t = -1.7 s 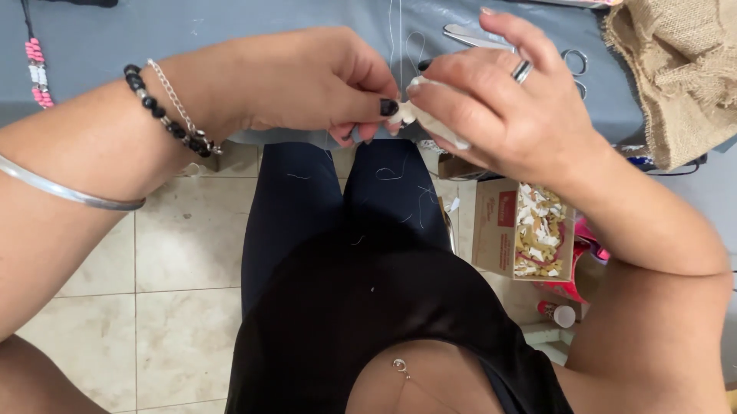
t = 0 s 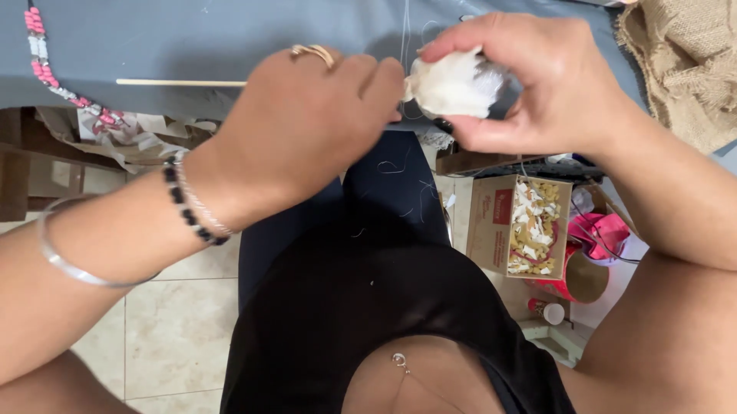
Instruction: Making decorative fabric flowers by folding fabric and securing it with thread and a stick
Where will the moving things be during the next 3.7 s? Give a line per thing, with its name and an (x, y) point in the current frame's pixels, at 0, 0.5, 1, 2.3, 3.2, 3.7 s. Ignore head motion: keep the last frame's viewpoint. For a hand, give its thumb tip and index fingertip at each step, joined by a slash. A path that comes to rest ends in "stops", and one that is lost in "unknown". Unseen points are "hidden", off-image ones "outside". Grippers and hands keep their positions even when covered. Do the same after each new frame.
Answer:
white fabric flower on a wooden stick: (443, 86) (437, 90) (381, 36) (391, 56) (431, 147) (391, 25)
white thread: (405, 40) (409, 78) (412, 117) (415, 113) (408, 62) (394, 91)
left hand: (378, 82)/(362, 95) (323, 76)/(358, 81) (320, 58)/(301, 83) (349, 84)/(324, 115) (374, 150)/(339, 178) (345, 45)/(333, 97)

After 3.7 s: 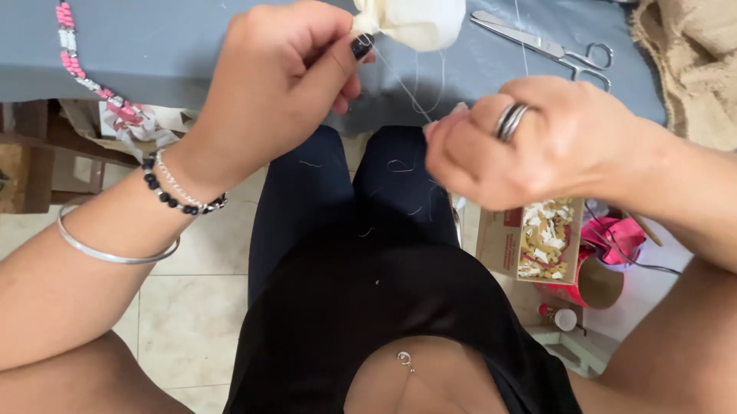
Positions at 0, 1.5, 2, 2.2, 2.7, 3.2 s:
white fabric flower on a wooden stick: (401, 20) (426, 230) (422, 216) (401, 208) (388, 218) (376, 199)
white thread: (403, 85) (406, 138) (403, 154) (383, 153) (375, 163) (360, 162)
metal scissors: (547, 48) hidden hidden hidden (478, 202) (460, 212)
left hand: (355, 40)/(343, 91) (383, 210)/(384, 215) (381, 194)/(384, 199) (367, 182)/(367, 194) (363, 199)/(348, 216) (343, 197)/(335, 213)

